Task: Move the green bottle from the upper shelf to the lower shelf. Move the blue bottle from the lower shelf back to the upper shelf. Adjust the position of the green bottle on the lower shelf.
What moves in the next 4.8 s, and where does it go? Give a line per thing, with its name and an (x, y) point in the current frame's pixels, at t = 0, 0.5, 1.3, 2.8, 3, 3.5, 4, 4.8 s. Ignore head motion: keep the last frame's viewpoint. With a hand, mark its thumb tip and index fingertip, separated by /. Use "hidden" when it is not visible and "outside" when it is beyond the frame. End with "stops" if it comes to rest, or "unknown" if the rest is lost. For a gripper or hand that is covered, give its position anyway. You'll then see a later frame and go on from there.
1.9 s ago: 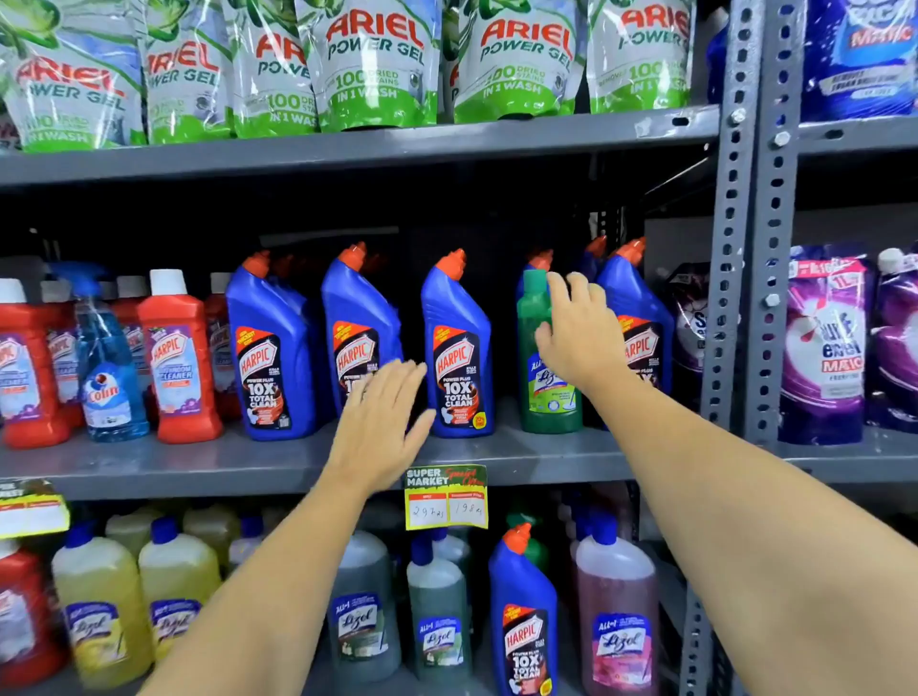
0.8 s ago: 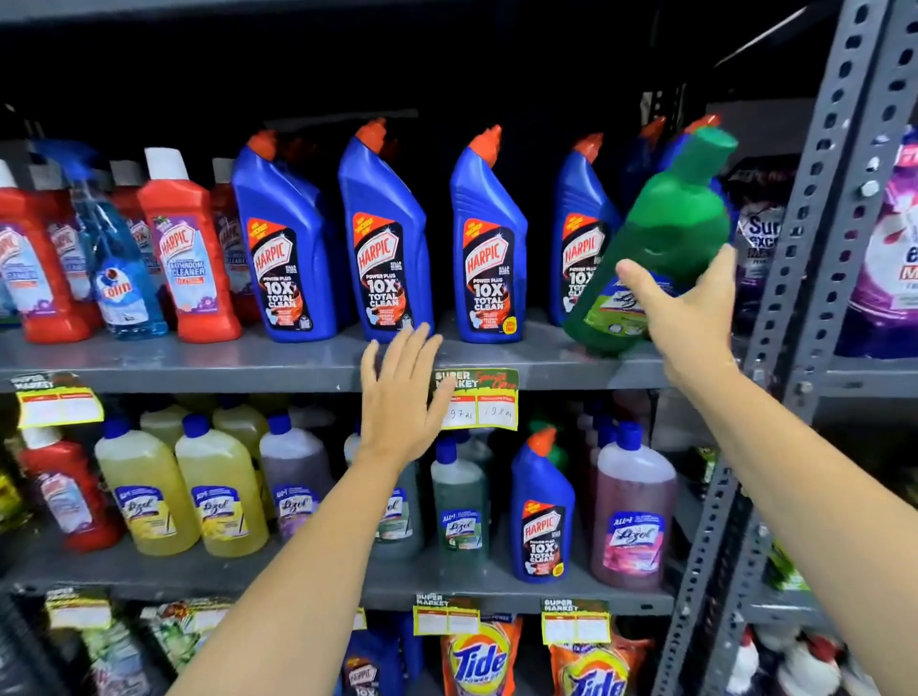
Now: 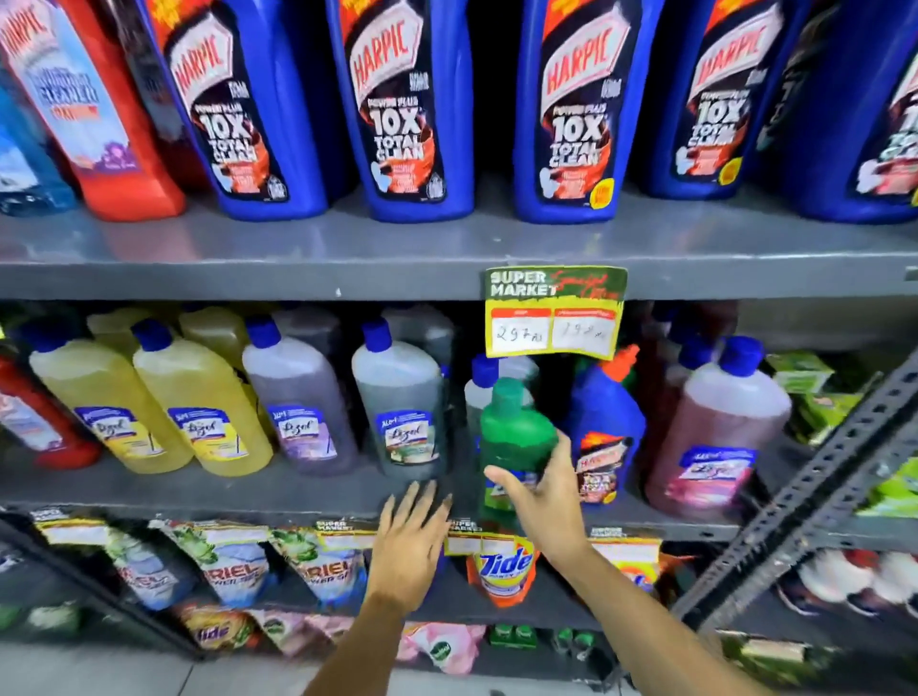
blue Harpic bottle: (604, 431) (604, 431) (612, 442) (808, 16) (793, 14) (779, 20) (788, 20) (753, 101)
left hand: (439, 530)/(444, 516) (433, 532)/(448, 507) (437, 482)/(446, 452) (506, 251)/(484, 233) (504, 253)/(485, 234) (505, 254)/(484, 233) (491, 254)/(484, 231) (439, 534)/(446, 517)
right hand: (491, 476)/(527, 433) (494, 509)/(537, 458) (592, 486)/(624, 442) (681, 169)/outside (674, 164)/(898, 4) (675, 164)/(860, 28) (690, 158)/(878, 45) (474, 482)/(546, 432)

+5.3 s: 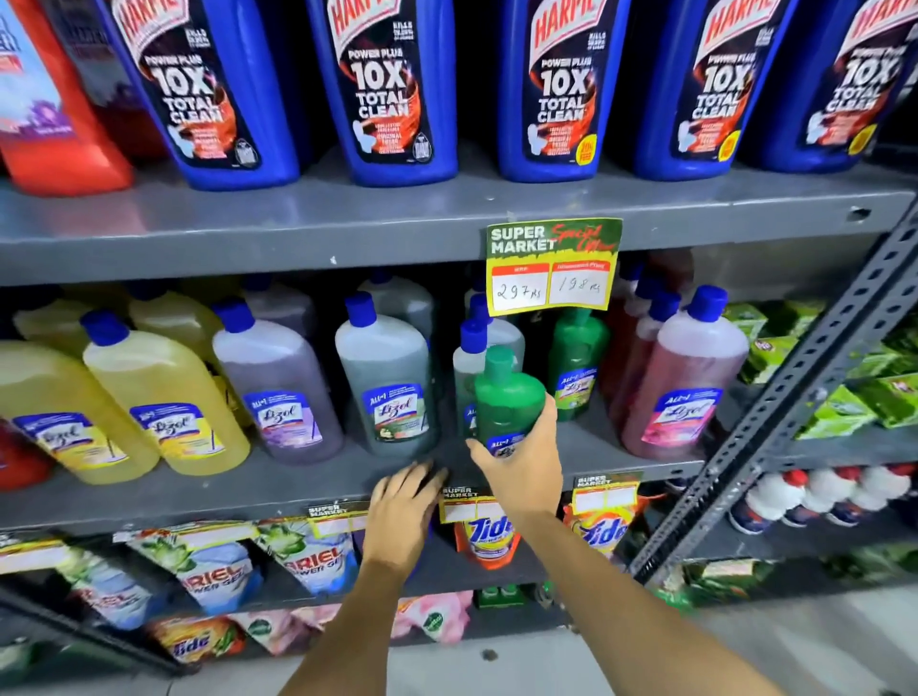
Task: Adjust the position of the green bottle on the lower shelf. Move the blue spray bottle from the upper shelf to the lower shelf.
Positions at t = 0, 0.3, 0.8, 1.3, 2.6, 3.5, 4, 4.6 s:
green Lizol bottle: (508, 412) (571, 402) (578, 393) (582, 393) (578, 390) (578, 390) hidden hidden
left hand: (429, 507)/(440, 485) (438, 492)/(439, 484) (435, 482)/(435, 477) (435, 484)/(434, 476) (401, 473)/(396, 445) outside outside outside
right hand: (469, 443)/(529, 395) (528, 430)/(592, 390) (535, 422)/(595, 383) (539, 418)/(605, 378) (512, 479)/(535, 442) outside outside outside

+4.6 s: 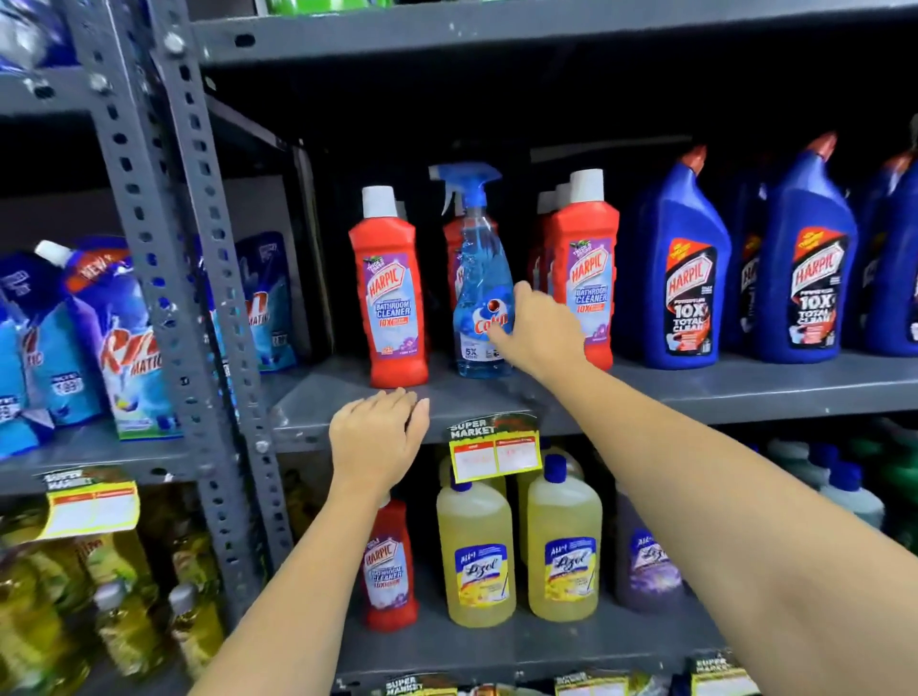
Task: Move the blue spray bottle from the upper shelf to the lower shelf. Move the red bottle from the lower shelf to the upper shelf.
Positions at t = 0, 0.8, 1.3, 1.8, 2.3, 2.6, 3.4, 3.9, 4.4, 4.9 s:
blue Colin spray bottle: (480, 280) (484, 270) (524, 473) (517, 559) (517, 565) stops
red Harpic bathroom cleaner bottle: (386, 560) (386, 560) (386, 560) (386, 560) (386, 560) (386, 560) (381, 546) (395, 547) (450, 380) (480, 286)
left hand: (414, 394)/(405, 399) (416, 392)/(407, 407) (412, 497)/(389, 448) (457, 652)/(451, 611) (461, 653)/(456, 619) (455, 650)/(450, 635) (381, 644)/(354, 611) (384, 645)/(371, 612) (381, 510)/(366, 467) (429, 426)/(401, 400)
right hand: (492, 321)/(520, 305) (456, 290)/(496, 284) (491, 565)/(524, 506) (499, 604)/(525, 568) (507, 620)/(526, 573) (509, 632)/(532, 580) (356, 580)/(416, 512) (382, 572)/(407, 536) (418, 455)/(438, 413) (458, 308)/(473, 289)

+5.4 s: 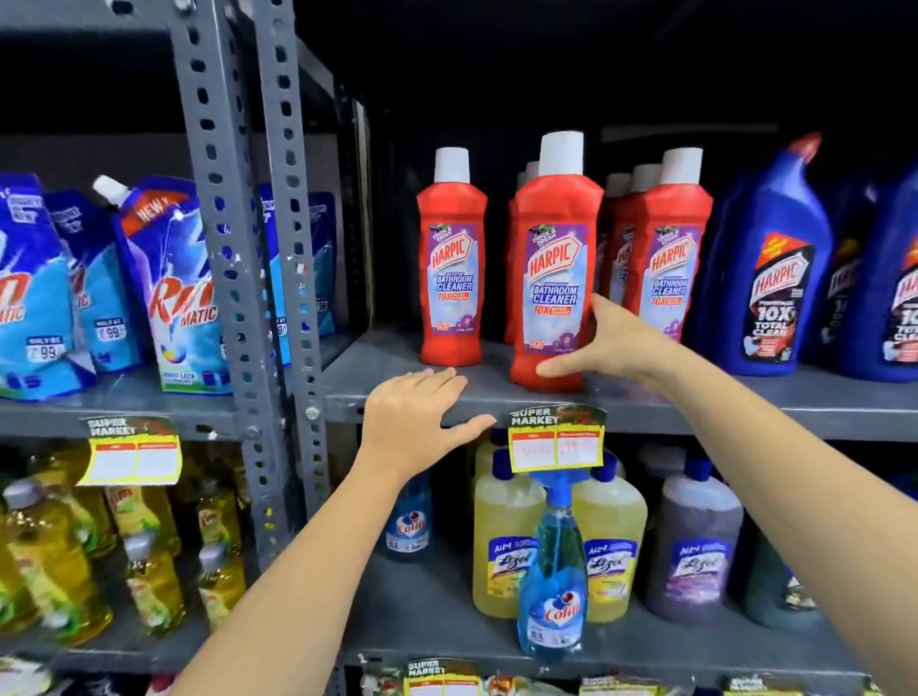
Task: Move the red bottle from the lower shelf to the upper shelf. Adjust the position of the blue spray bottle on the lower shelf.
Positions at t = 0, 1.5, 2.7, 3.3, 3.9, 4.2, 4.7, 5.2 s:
blue Colin spray bottle: (554, 568) (554, 568) (554, 568) (524, 560) (427, 531) (422, 528) (411, 527) (411, 525)
left hand: (486, 407)/(455, 376) (486, 405)/(454, 374) (424, 605)/(421, 568) (419, 648)/(404, 639) (418, 664)/(390, 645) (414, 665)/(392, 639) (413, 652)/(396, 637) (413, 654)/(397, 639)
right hand: (539, 375)/(553, 314) (542, 355)/(547, 320) (585, 562)/(588, 533) (521, 617)/(534, 575) (419, 573)/(448, 550) (420, 574)/(436, 539) (414, 571)/(428, 542) (410, 574)/(425, 539)

